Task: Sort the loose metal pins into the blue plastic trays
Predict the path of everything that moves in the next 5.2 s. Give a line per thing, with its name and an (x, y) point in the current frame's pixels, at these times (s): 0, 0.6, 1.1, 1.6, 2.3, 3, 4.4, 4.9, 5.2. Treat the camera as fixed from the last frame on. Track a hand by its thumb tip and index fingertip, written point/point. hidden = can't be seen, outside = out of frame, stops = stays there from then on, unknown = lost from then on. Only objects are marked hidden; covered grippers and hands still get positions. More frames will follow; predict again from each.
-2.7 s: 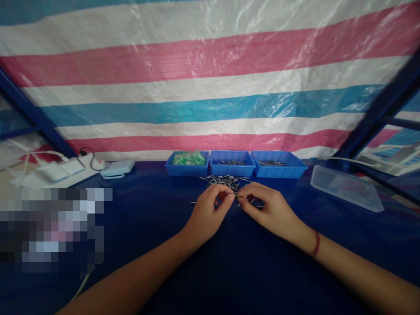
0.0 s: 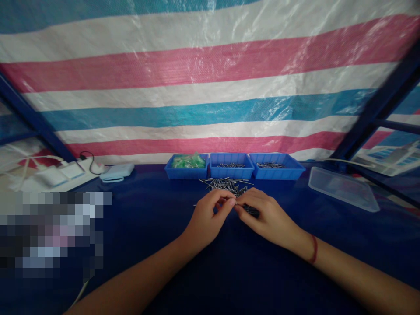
metal pin: (236, 202) (235, 201) (244, 178) (264, 167) hidden hidden hidden hidden hidden
metal pin: hidden hidden hidden (205, 205) (233, 200) (232, 200) hidden hidden hidden
metal pin: hidden hidden hidden hidden hidden hidden hidden (242, 203) (241, 191)
left hand: (233, 201)/(236, 201) (231, 199)/(235, 196) (225, 193)/(223, 180) (201, 203)/(202, 205) (231, 201)/(234, 205) (234, 202)/(235, 202) (249, 210)/(248, 210) (240, 201)/(238, 205) (235, 191)/(237, 193)
right hand: (237, 207)/(237, 215) (238, 204)/(235, 205) (252, 180)/(251, 183) (264, 171)/(264, 165) (237, 203)/(234, 203) (239, 201)/(236, 201) (249, 187)/(255, 200) (246, 192)/(247, 200) (244, 192)/(242, 187)

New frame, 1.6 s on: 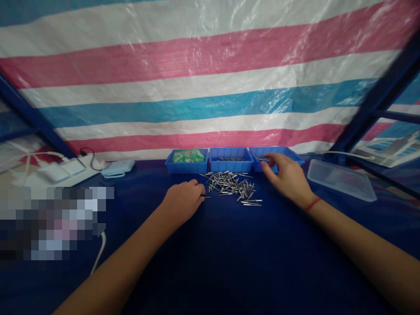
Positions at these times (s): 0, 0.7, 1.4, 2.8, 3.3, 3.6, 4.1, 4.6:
metal pin: (205, 197) (232, 192) (231, 191) hidden hidden hidden hidden hidden
metal pin: hidden hidden hidden hidden (241, 195) (240, 182) (242, 182) (245, 183)
left hand: (201, 195)/(202, 197) (231, 192)/(233, 196) (233, 193)/(234, 193) (248, 201)/(247, 201) (239, 193)/(237, 197) (234, 183)/(236, 185) (236, 183)/(238, 186) (241, 188)/(244, 188)
right hand: (263, 163)/(262, 157) (236, 194)/(233, 194) (238, 191)/(235, 192) (248, 178)/(254, 191) (245, 183)/(246, 191) (243, 184)/(241, 179) (247, 182)/(245, 181) (248, 183)/(246, 186)

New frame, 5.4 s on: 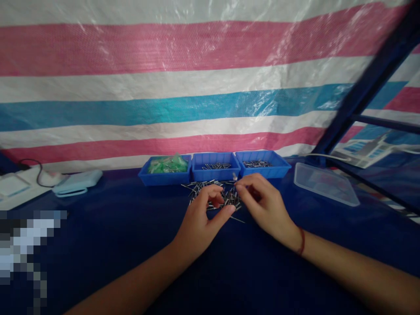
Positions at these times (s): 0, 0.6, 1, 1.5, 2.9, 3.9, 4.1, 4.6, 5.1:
metal pin: hidden hidden (229, 199) (231, 197) (257, 159) hidden hidden hidden hidden
left hand: (228, 207)/(224, 192) (230, 213)/(232, 215) (223, 201)/(227, 200) (227, 203)/(229, 203) (231, 214)/(233, 212) (221, 202)/(224, 204) (226, 204)/(219, 185) (221, 198)/(223, 197) (220, 196)/(222, 195)
right hand: (239, 187)/(236, 190) (242, 184)/(240, 188) (231, 203)/(228, 200) (232, 200)/(228, 200) (255, 165)/(252, 174) (232, 207)/(227, 210) (233, 201)/(228, 206) (231, 200)/(227, 207) (233, 199)/(230, 199)

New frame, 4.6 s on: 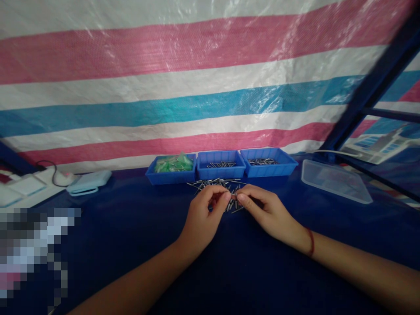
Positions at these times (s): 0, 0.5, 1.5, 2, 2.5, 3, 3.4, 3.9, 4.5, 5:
left hand: (227, 195)/(229, 195) (226, 194)/(228, 193) (237, 212)/(237, 202) (233, 211)/(234, 205) (231, 204)/(230, 190) (233, 202)/(236, 202) (232, 200)/(235, 200) (229, 198)/(233, 198) (225, 199)/(231, 189) (215, 200)/(221, 193)
right hand: (237, 197)/(233, 204) (239, 196)/(236, 196) (264, 162)/(265, 157) (242, 209)/(245, 213) (245, 205)/(251, 213) (237, 201)/(238, 213) (235, 205)/(235, 212) (243, 200)/(238, 198) (263, 164)/(261, 156) (249, 184)/(243, 179)

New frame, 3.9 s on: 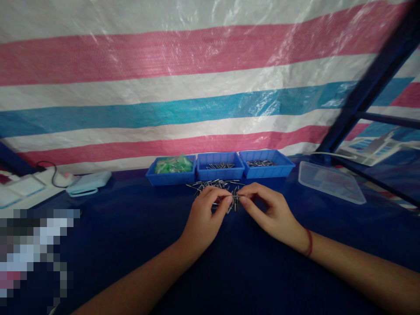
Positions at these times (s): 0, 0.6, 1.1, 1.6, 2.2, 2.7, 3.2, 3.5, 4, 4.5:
metal pin: hidden hidden hidden hidden (232, 202) (228, 200) (249, 165) hidden hidden hidden
left hand: (228, 198)/(232, 198) (224, 199)/(230, 190) (215, 201)/(221, 194) (218, 195)/(220, 196) (232, 205)/(233, 203) (230, 202)/(229, 201) (230, 203)/(228, 197) (233, 218)/(227, 212) (226, 208)/(224, 211) (227, 203)/(227, 207)
right hand: (242, 200)/(237, 198) (261, 166)/(260, 158) (247, 185)/(242, 180) (242, 194)/(236, 192) (236, 203)/(234, 203) (238, 200)/(236, 202) (256, 171)/(254, 175) (264, 164)/(261, 174) (247, 182)/(247, 195) (234, 206)/(233, 207)

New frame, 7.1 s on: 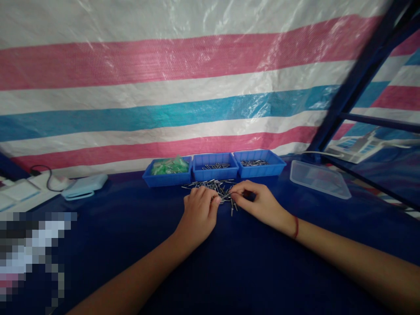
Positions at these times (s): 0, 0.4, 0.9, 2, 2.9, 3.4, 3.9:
metal pin: hidden hidden hidden hidden (224, 210) (226, 201) (227, 199)
left hand: (217, 197)/(218, 202) (226, 202)/(226, 202) (225, 201)/(227, 203) (231, 217)/(237, 211) (220, 209)/(223, 211) (220, 201)/(223, 203) (224, 203)/(225, 203)
right hand: (233, 194)/(231, 197) (230, 199)/(227, 199) (229, 198)/(228, 198) (257, 163)/(251, 174) (239, 181)/(239, 194) (229, 203)/(229, 204) (232, 201)/(229, 204)

